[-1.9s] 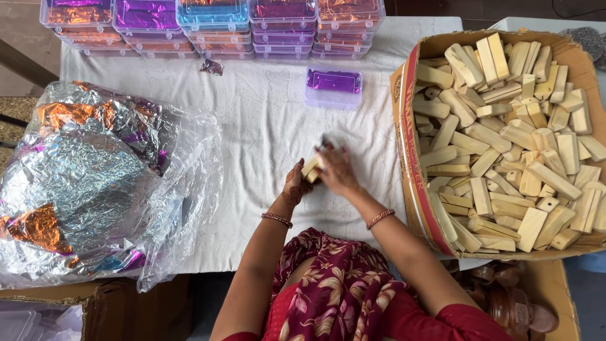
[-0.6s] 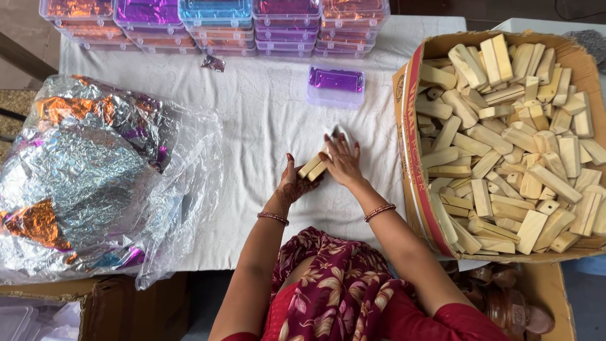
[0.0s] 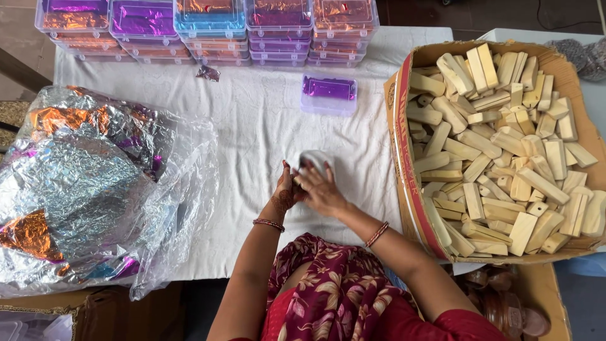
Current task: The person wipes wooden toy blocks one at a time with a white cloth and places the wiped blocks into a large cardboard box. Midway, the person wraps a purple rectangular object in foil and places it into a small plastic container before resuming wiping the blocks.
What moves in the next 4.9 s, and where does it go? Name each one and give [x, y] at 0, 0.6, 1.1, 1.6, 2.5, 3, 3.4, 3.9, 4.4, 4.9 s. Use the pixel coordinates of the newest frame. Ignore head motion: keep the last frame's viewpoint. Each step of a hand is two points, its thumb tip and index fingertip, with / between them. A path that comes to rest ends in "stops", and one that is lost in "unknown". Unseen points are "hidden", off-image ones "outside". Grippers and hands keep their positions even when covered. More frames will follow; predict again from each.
white cloth: [315, 161] [327, 153] [333, 149] [330, 152] [311, 164] [315, 163] [310, 165] [305, 159] [306, 162] [317, 164]
pale wooden block: [305, 176] [305, 176] [307, 175] [303, 181] [300, 180] [298, 180] [307, 173] [320, 163] [326, 159] [315, 166]
pale wooden block: [311, 181] [309, 183] [313, 180] [309, 185] hidden hidden hidden [324, 167] [332, 163] [320, 171]
left hand: [282, 164]/[308, 172] [285, 163]/[308, 175] [283, 166]/[310, 176] [283, 165]/[309, 175] [282, 165]/[309, 174] [281, 164]/[301, 171] [285, 166]/[303, 166] [309, 179]/[300, 157] [304, 190]/[289, 158] [296, 185]/[292, 168]
right hand: [296, 191]/[296, 164] [304, 178]/[306, 153] [314, 166]/[323, 145] [303, 175]/[310, 151] [293, 192]/[293, 166] [294, 191]/[296, 165] [288, 193]/[291, 167] [303, 179]/[299, 158] [303, 186]/[298, 172] [299, 197]/[295, 174]

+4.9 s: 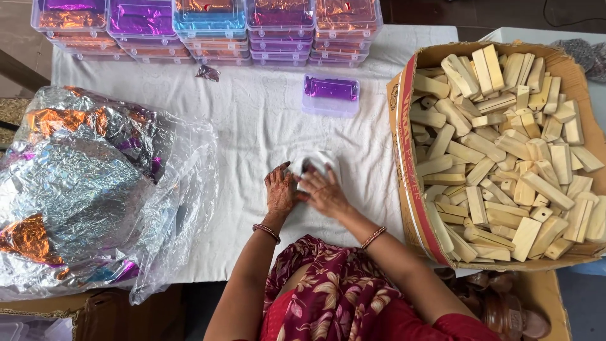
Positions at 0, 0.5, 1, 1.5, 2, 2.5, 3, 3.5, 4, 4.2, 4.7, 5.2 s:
white cloth: [317, 164] [326, 153] [337, 146] [335, 151] [314, 167] [313, 171] [333, 151] [334, 148] [344, 151] [342, 156] [327, 161] [333, 160]
pale wooden block: [316, 165] [305, 173] [311, 170] [308, 170] [308, 172] [307, 173] [307, 175] [305, 174] [314, 170] [322, 168] [309, 179] [313, 175]
pale wooden block: [320, 171] [308, 180] [314, 177] [310, 178] [310, 179] [310, 181] [310, 182] [308, 181] [318, 177] [327, 175] [313, 185] [318, 181]
left hand: [296, 184]/[292, 167] [309, 191]/[296, 171] [308, 188]/[296, 169] [309, 189]/[299, 164] [303, 187]/[297, 168] [301, 187]/[295, 169] [307, 193]/[297, 171] [306, 194]/[297, 173] [311, 191]/[295, 172] [322, 191]/[311, 163] [298, 176]/[307, 175] [298, 177]/[307, 178]
right hand: [299, 197]/[295, 173] [305, 181]/[306, 154] [311, 169]/[322, 144] [306, 177]/[313, 149] [296, 197]/[300, 172] [302, 201]/[296, 181] [303, 174]/[308, 153] [303, 171]/[313, 149] [336, 170]/[335, 157] [351, 159]/[350, 148] [321, 180]/[317, 165] [322, 171]/[325, 155]

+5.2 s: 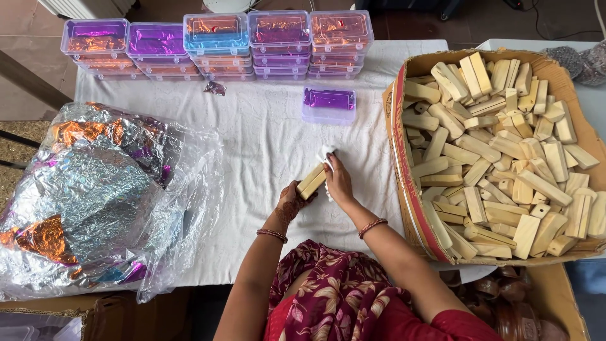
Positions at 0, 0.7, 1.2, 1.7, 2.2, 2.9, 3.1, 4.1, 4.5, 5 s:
white cloth: [327, 159] [309, 175] [307, 165] [310, 161] [318, 150] [332, 149] [329, 157] [329, 160] [341, 140] [329, 157]
pale wooden block: [311, 178] hidden hidden [292, 176] [297, 171] [311, 162] [311, 163] [312, 168] [321, 171] hidden
pale wooden block: [315, 184] hidden hidden [288, 176] [293, 171] [316, 172] hidden hidden [350, 205] [350, 205]
left hand: [296, 180]/[305, 181] [294, 177]/[303, 182] [302, 183]/[288, 152] [299, 192]/[278, 158] [303, 189]/[277, 157] [314, 179]/[311, 159] [307, 168]/[318, 168] [304, 168]/[308, 162] [314, 169]/[319, 163] [311, 167]/[320, 158]
right hand: [316, 170]/[319, 155] [299, 194]/[294, 177] [307, 177]/[296, 168] [296, 182]/[293, 164] [302, 172]/[305, 150] [327, 165]/[327, 156] [311, 181]/[313, 160] [324, 181]/[320, 162] [338, 152]/[338, 142] [322, 171]/[320, 151]

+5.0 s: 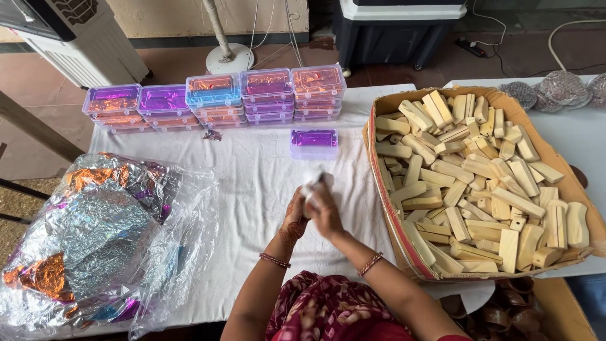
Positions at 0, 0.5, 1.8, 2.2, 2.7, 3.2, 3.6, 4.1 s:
white cloth: [317, 182] [309, 186] [310, 193] [324, 178] [317, 184] [328, 188] [316, 214] [322, 206]
pale wooden block: hidden hidden [307, 231] [307, 231] [307, 231] [315, 215] [310, 188] [306, 206]
pale wooden block: [324, 204] [324, 204] [300, 180] [307, 194] [300, 195] [307, 200] [295, 185] [280, 181]
left hand: [302, 193]/[311, 185] [300, 197]/[311, 197] [300, 192]/[302, 185] [312, 195]/[315, 190] [300, 196]/[306, 189] [320, 226]/[306, 200] [305, 196]/[301, 192] [281, 184]/[296, 179]
right hand: [311, 194]/[309, 177] [297, 217]/[297, 195] [303, 212]/[301, 197] [322, 184]/[324, 172] [322, 183]/[319, 172] [330, 169]/[330, 165] [308, 198]/[311, 194] [314, 196]/[314, 193]

